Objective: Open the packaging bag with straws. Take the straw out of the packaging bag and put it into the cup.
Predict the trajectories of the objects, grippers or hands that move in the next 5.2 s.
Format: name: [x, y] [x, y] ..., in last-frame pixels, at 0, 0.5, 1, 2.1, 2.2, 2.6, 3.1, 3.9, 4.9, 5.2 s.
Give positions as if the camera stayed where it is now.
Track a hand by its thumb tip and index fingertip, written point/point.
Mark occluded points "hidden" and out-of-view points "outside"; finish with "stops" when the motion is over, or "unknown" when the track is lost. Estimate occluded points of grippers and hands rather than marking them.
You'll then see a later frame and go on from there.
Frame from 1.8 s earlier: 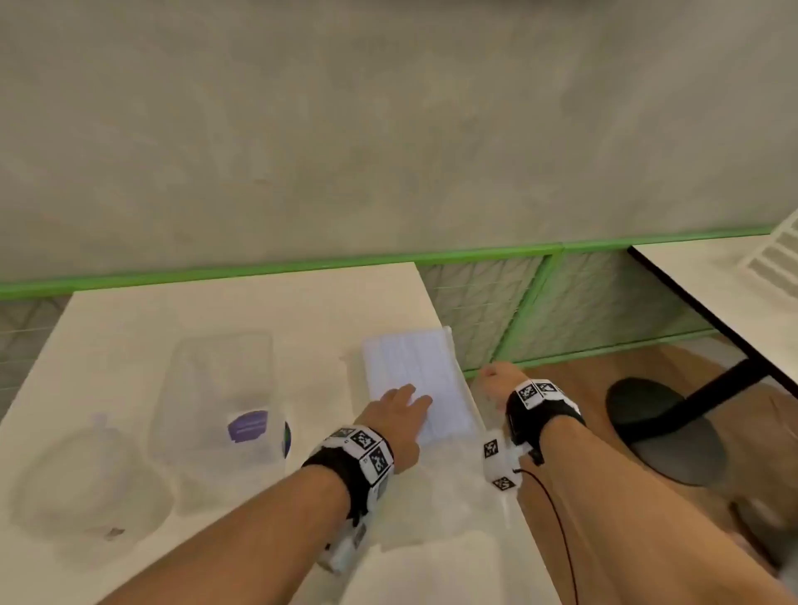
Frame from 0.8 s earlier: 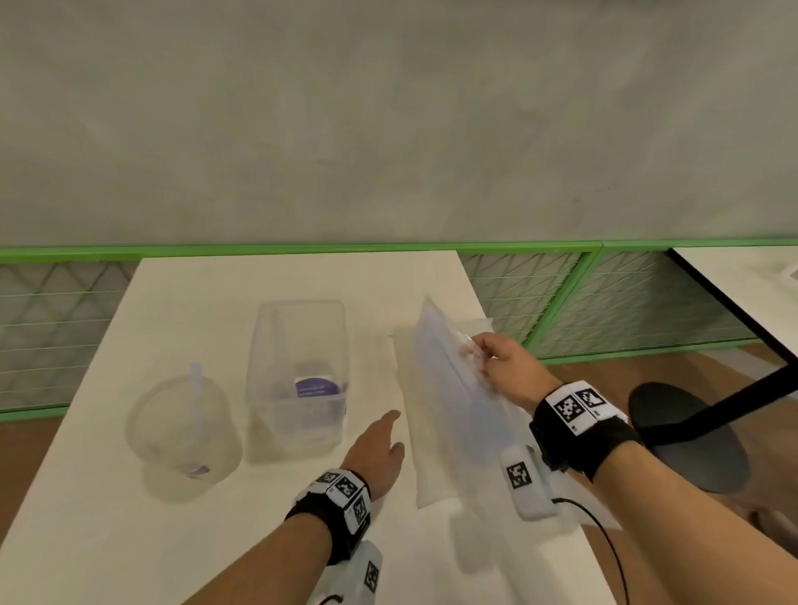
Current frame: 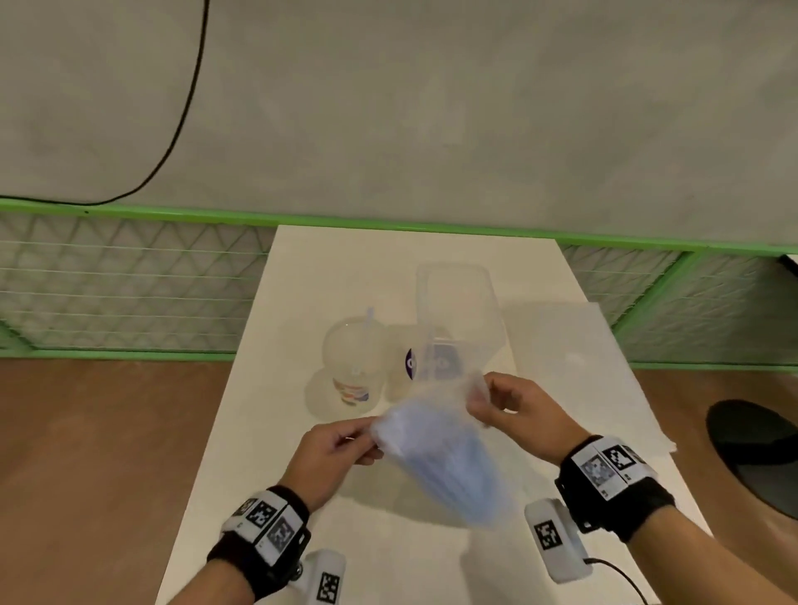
clear plastic bag of straws: [440, 454] [442, 456] [427, 454] [453, 455] [452, 456] [446, 465] [461, 458] [443, 470] [446, 456] [445, 465]
left hand: [371, 438]/[387, 426] [406, 450]/[406, 411] [387, 420]/[393, 421] [400, 439]/[378, 440] [404, 453]/[384, 439] [369, 480]/[363, 442] [362, 467]/[413, 431] [365, 469]/[376, 423] [355, 496]/[387, 413] [358, 479]/[400, 413]
right hand: [468, 406]/[473, 411] [437, 418]/[432, 418] [434, 417]/[438, 422] [531, 488]/[503, 396] [522, 476]/[495, 407] [537, 477]/[506, 413] [560, 457]/[529, 414] [539, 478]/[503, 418] [547, 491]/[508, 433] [538, 472]/[503, 419]

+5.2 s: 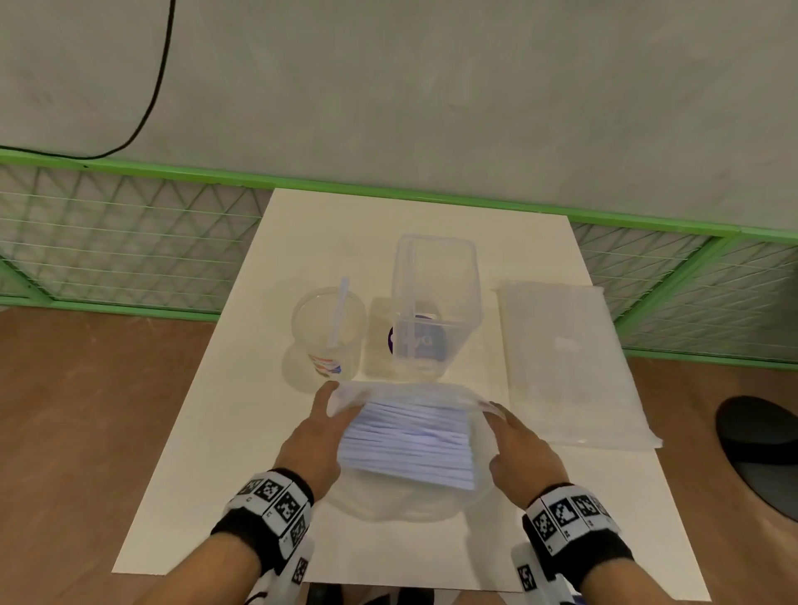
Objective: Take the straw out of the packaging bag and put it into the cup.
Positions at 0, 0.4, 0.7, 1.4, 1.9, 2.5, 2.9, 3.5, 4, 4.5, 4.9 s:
clear plastic bag of straws: [409, 444] [413, 439] [420, 424] [389, 432] [396, 430] [394, 431] [391, 431] [381, 419] [366, 435] [372, 445] [367, 442]
bunch of pale blue straws: hidden hidden hidden hidden hidden [441, 482] [438, 486] [412, 455] [412, 431] [359, 268] [332, 307]
left hand: [319, 451]/[367, 389] [342, 451]/[367, 374] [342, 448]/[366, 371] [313, 468]/[336, 410] [295, 472]/[324, 430] [302, 480]/[320, 421] [301, 482]/[319, 421] [288, 469]/[323, 428] [291, 476]/[320, 405] [290, 479]/[319, 405] [297, 479]/[322, 405]
right hand: [504, 459]/[476, 402] [477, 454]/[464, 400] [476, 429]/[463, 396] [442, 475]/[422, 454] [377, 522]/[363, 490] [381, 524]/[366, 494] [357, 489]/[359, 465] [366, 450]/[374, 453] [379, 434]/[386, 445] [325, 252]/[334, 254] [353, 353]/[330, 344]

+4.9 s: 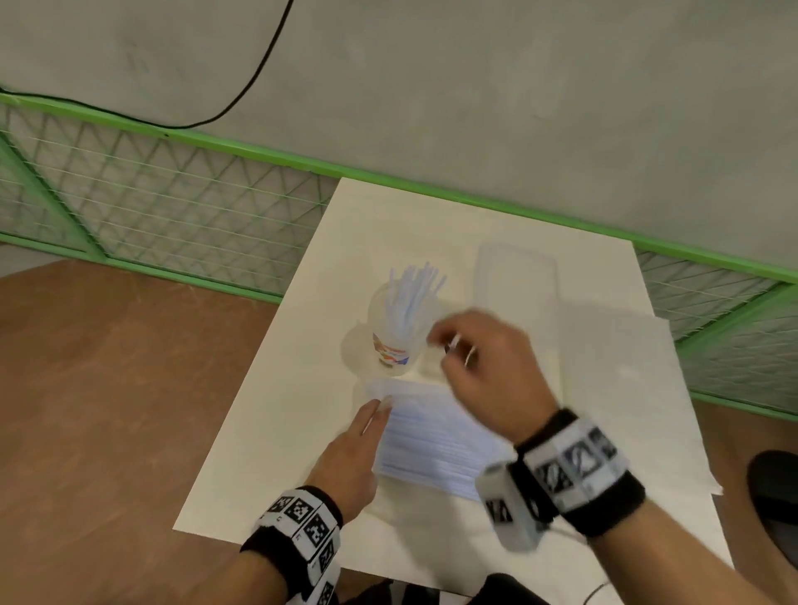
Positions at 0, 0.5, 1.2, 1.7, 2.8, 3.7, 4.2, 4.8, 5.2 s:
clear plastic bag of straws: [430, 443] [446, 439] [444, 440] [443, 441] [436, 430] [440, 444] [447, 429] [444, 437] [443, 436]
bunch of pale blue straws: hidden hidden [409, 487] [412, 490] [468, 463] [404, 299] hidden hidden hidden
right hand: [453, 356]/[429, 343] [433, 520]/[418, 481] [437, 489]/[427, 478] [418, 493]/[418, 472] [435, 465]/[452, 485] [424, 259]/[446, 226] [430, 480]/[407, 454] [428, 525]/[417, 487] [429, 495]/[416, 475]

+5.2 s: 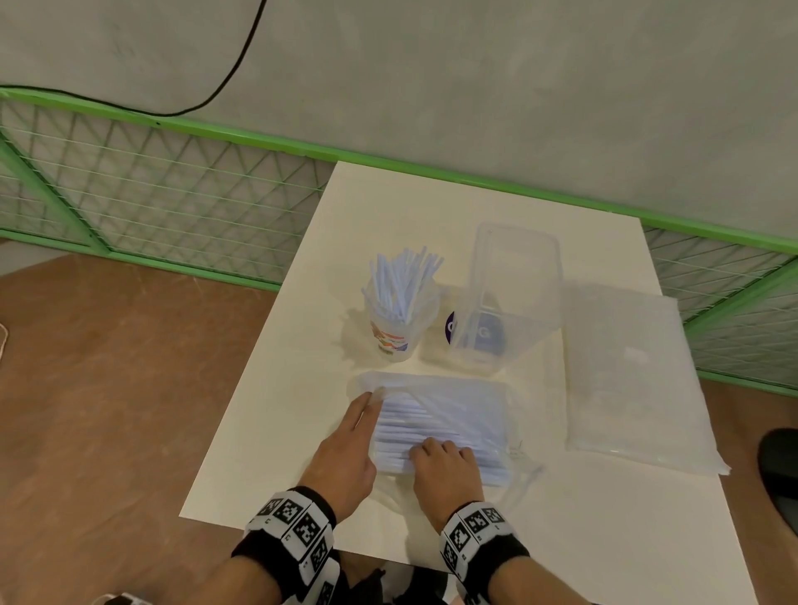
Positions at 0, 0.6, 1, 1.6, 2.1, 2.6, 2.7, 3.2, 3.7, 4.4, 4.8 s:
clear plastic bag of straws: [443, 422] [443, 422] [442, 423] [444, 417] [436, 418] [441, 424] [439, 423] [422, 417] [392, 416] [423, 429] [423, 429]
bunch of pale blue straws: hidden [478, 477] [443, 478] [431, 464] [467, 449] [498, 215] [464, 214] [402, 282] [392, 283] [379, 275] [384, 282]
left hand: [362, 454]/[381, 391] [359, 459]/[380, 393] [360, 458]/[377, 392] [359, 454]/[378, 389] [360, 451]/[379, 387] [364, 445]/[384, 383] [363, 444]/[383, 382] [357, 443]/[378, 377] [346, 440]/[376, 377] stops
right hand: [431, 479]/[418, 460] [425, 469]/[418, 450] [411, 481]/[407, 454] [409, 467]/[411, 448] [441, 449]/[453, 464] [464, 206]/[469, 207] [437, 205]/[443, 209] [444, 272]/[461, 244] [357, 323]/[432, 259] [360, 280]/[394, 209] [380, 260]/[387, 233]

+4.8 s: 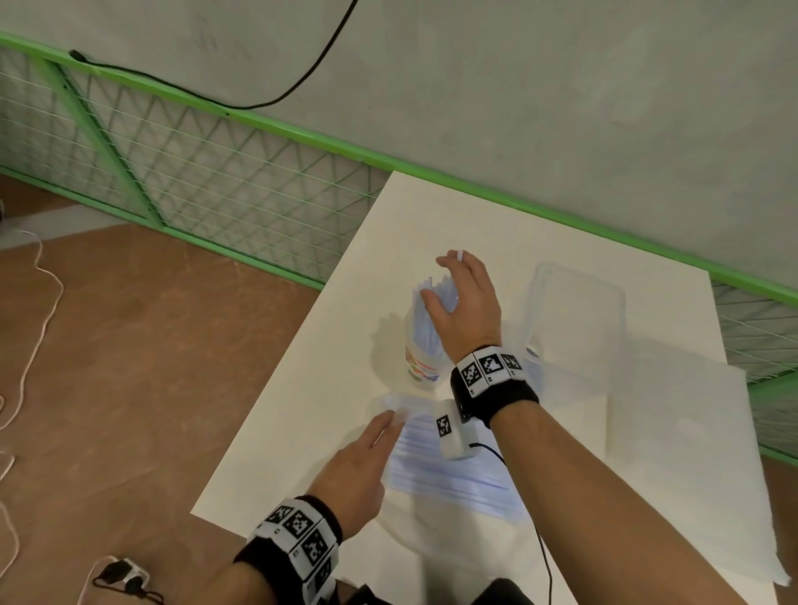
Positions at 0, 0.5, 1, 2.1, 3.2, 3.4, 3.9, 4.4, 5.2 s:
clear plastic bag of straws: [449, 474] [447, 474] [450, 468] [451, 466] [449, 466] [449, 465] [408, 467] [459, 463] [463, 458]
bunch of pale blue straws: [430, 312] [429, 316] [421, 312] [437, 331] [432, 326] [439, 323] [447, 325] stops
right hand: [429, 288]/[440, 260] [438, 288]/[448, 273] [400, 299]/[412, 274] [455, 264]/[452, 276] [431, 288]/[437, 279] [455, 267]/[455, 270] [422, 418]/[404, 413] [428, 537]/[425, 499] [431, 532]/[425, 500]

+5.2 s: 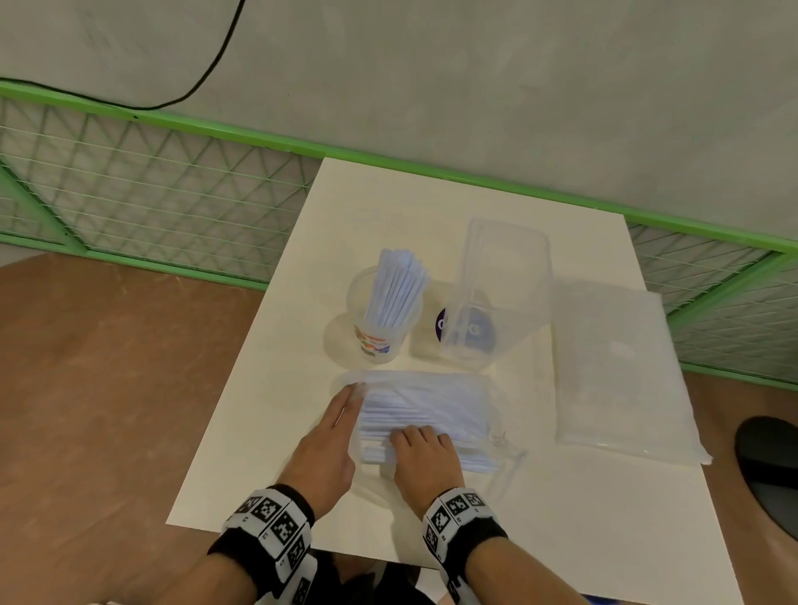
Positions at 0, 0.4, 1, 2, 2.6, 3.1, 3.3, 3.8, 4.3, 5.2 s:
clear plastic bag of straws: [426, 412] [426, 410] [424, 409] [425, 400] [422, 428] [419, 429] [420, 429] [430, 412] stops
bunch of pale blue straws: [464, 460] [459, 458] [457, 464] [425, 425] [462, 360] [382, 294] [370, 285] hidden hidden hidden
right hand: [410, 488]/[401, 462] [404, 480]/[397, 447] [402, 455]/[395, 432] [395, 419]/[417, 445] [434, 354]/[439, 359] [384, 249]/[401, 236] [431, 231]/[440, 205] [424, 498]/[403, 457] [421, 492]/[407, 459] [411, 452]/[399, 434]

